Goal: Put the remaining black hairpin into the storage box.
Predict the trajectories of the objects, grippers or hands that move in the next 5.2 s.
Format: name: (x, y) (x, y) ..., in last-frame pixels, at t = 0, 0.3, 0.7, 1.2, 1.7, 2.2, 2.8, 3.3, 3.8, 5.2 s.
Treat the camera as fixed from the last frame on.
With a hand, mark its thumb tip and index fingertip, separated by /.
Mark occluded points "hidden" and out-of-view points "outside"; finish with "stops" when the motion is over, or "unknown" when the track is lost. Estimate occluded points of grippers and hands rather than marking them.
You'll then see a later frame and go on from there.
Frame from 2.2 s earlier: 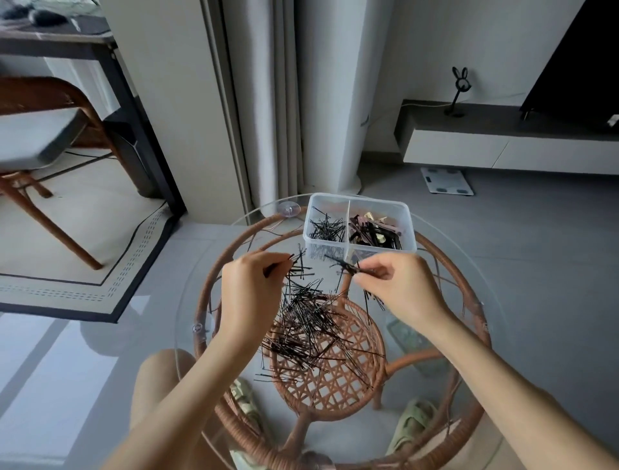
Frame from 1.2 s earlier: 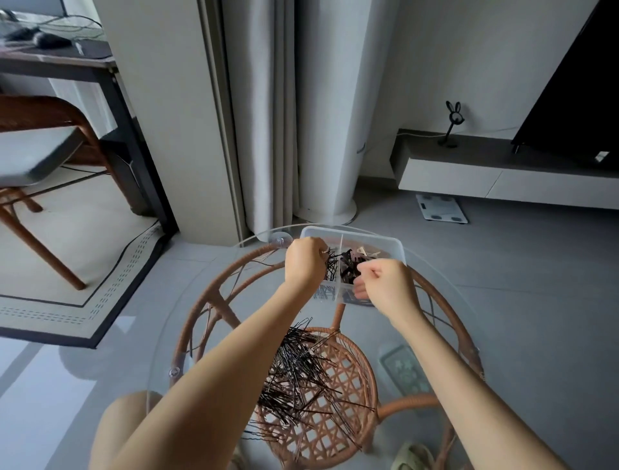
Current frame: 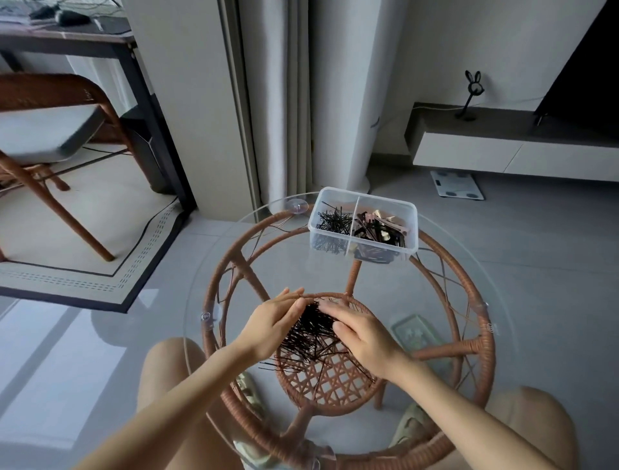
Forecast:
left hand: (303, 298)/(314, 293) (289, 394)/(280, 304) (307, 356)/(290, 297) (295, 319)/(296, 319) (289, 268)/(286, 277) (283, 205)/(285, 223) (289, 193)/(288, 214) (327, 195)/(325, 204) (319, 194)/(323, 205) (306, 368)/(293, 300)
right hand: (330, 320)/(318, 299) (355, 406)/(360, 310) (302, 355)/(315, 296) (327, 333)/(321, 316) (340, 283)/(338, 272) (342, 219)/(341, 211) (326, 197)/(329, 210) (365, 204)/(354, 209) (391, 249)/(390, 262) (303, 365)/(327, 302)

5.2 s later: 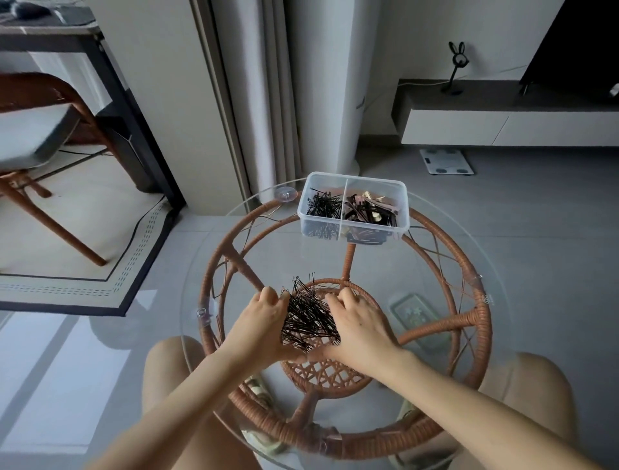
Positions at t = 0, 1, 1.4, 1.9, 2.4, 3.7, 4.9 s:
left hand: (308, 355)/(290, 289) (288, 292)/(289, 292) (295, 259)/(303, 253) (291, 237)/(297, 238) (309, 194)/(317, 197) (288, 332)/(278, 297) (291, 285)/(293, 283)
right hand: (305, 352)/(324, 288) (336, 292)/(335, 291) (334, 206)/(341, 219) (323, 183)/(326, 190) (380, 206)/(384, 226) (348, 338)/(358, 298) (344, 291)/(342, 286)

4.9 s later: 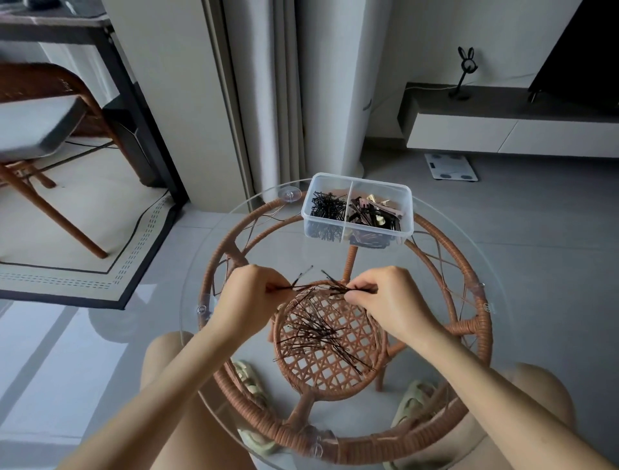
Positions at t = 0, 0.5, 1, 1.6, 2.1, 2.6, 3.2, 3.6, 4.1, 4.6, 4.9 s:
bunch of black hairpins: (317, 334) (317, 334) (317, 334) (317, 334) (322, 334) (328, 350) (323, 350) (321, 349) (324, 223) (324, 187) (329, 193)
left hand: (292, 286)/(294, 284) (294, 241)/(295, 242) (314, 197)/(311, 201) (276, 200)/(274, 217) (313, 298)/(318, 278) (330, 366)/(299, 315) (308, 346)/(313, 345) (313, 340)/(307, 343) (313, 221)/(303, 228) (310, 199)/(309, 198) (317, 201)/(315, 199)
right hand: (345, 294)/(343, 288) (339, 196)/(337, 197) (352, 185)/(351, 199) (358, 239)/(359, 250) (329, 309)/(322, 281) (340, 387)/(360, 317) (343, 362)/(336, 359) (339, 358)/(334, 357) (337, 223)/(339, 225) (327, 187)/(337, 191) (343, 182)/(329, 198)

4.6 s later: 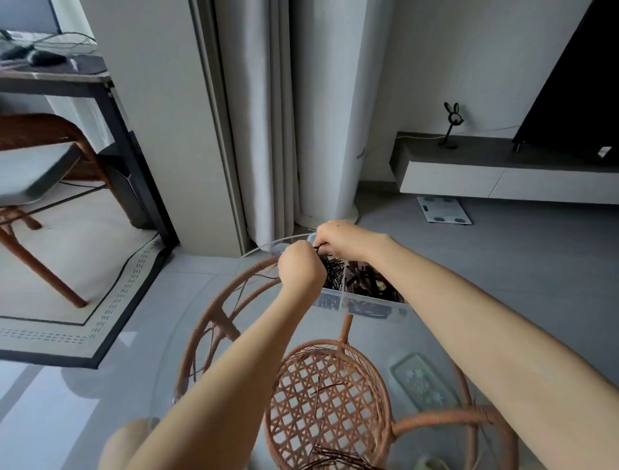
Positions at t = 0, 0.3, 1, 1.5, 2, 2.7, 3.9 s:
bunch of black hairpins: (320, 250) (325, 258) (325, 271) stops
left hand: (305, 263)/(304, 261) (312, 266)/(310, 262) (300, 391)/(335, 370) outside/(295, 420) (316, 454)/(320, 461) (311, 315)/(309, 332) (286, 380)/(319, 362)
right hand: (323, 250)/(334, 254) (340, 246)/(326, 265) (341, 391)/(330, 376) outside/(380, 435) (354, 444)/(346, 429) (348, 294)/(344, 304) (340, 371)/(325, 362)

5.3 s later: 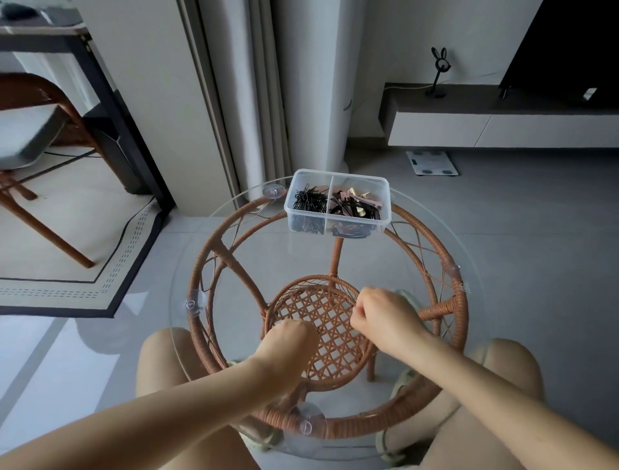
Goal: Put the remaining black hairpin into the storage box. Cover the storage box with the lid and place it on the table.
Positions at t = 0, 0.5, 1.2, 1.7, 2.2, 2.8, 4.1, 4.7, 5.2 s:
green-rimmed lid with flower print: (408, 302) (408, 302) (408, 302) (408, 302) (408, 302) (408, 302) (400, 321) (473, 227) (420, 162)
single black hairpin: (277, 367) (277, 367) (277, 367) (270, 367) (329, 242) hidden hidden hidden hidden
left hand: (305, 340)/(308, 342) (291, 191)/(291, 194) (335, 196)/(337, 207) (309, 245)/(306, 254) (283, 238)/(283, 250) (361, 218)/(363, 229) (463, 252)/(458, 249) (477, 188)/(473, 187) (388, 128)/(368, 116)
right hand: (352, 301)/(358, 310) (315, 183)/(320, 187) (381, 207)/(380, 212) (280, 366)/(281, 352) (335, 243)/(335, 248) (432, 205)/(427, 208) (423, 323)/(430, 328) (499, 241)/(501, 241) (494, 140)/(500, 139)

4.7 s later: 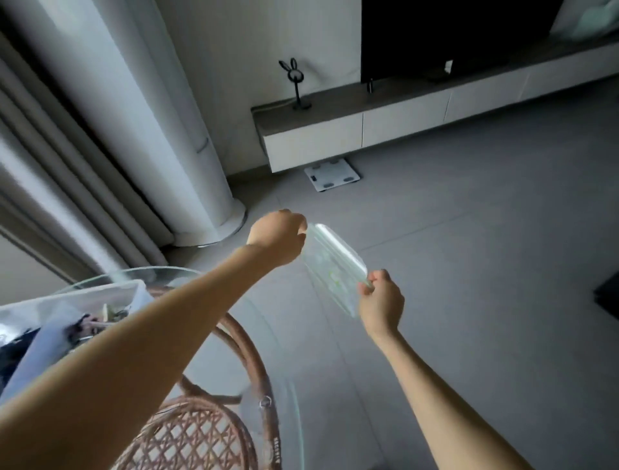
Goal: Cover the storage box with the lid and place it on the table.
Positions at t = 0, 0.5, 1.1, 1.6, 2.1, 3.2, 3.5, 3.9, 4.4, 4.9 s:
clear plastic storage box: (63, 334) (63, 334) (63, 334) (75, 360) outside outside outside outside outside outside
green-rimmed lid with flower print: (335, 269) (133, 252) (64, 333) (79, 334) outside outside outside outside outside outside
left hand: (302, 229)/(304, 224) outside outside outside outside outside outside outside outside outside
right hand: (366, 282)/(370, 279) (167, 206)/(165, 206) (96, 313)/(110, 267) (120, 301)/(128, 266) (88, 430)/(94, 368) (58, 420)/(142, 413) (76, 414)/outside outside outside outside

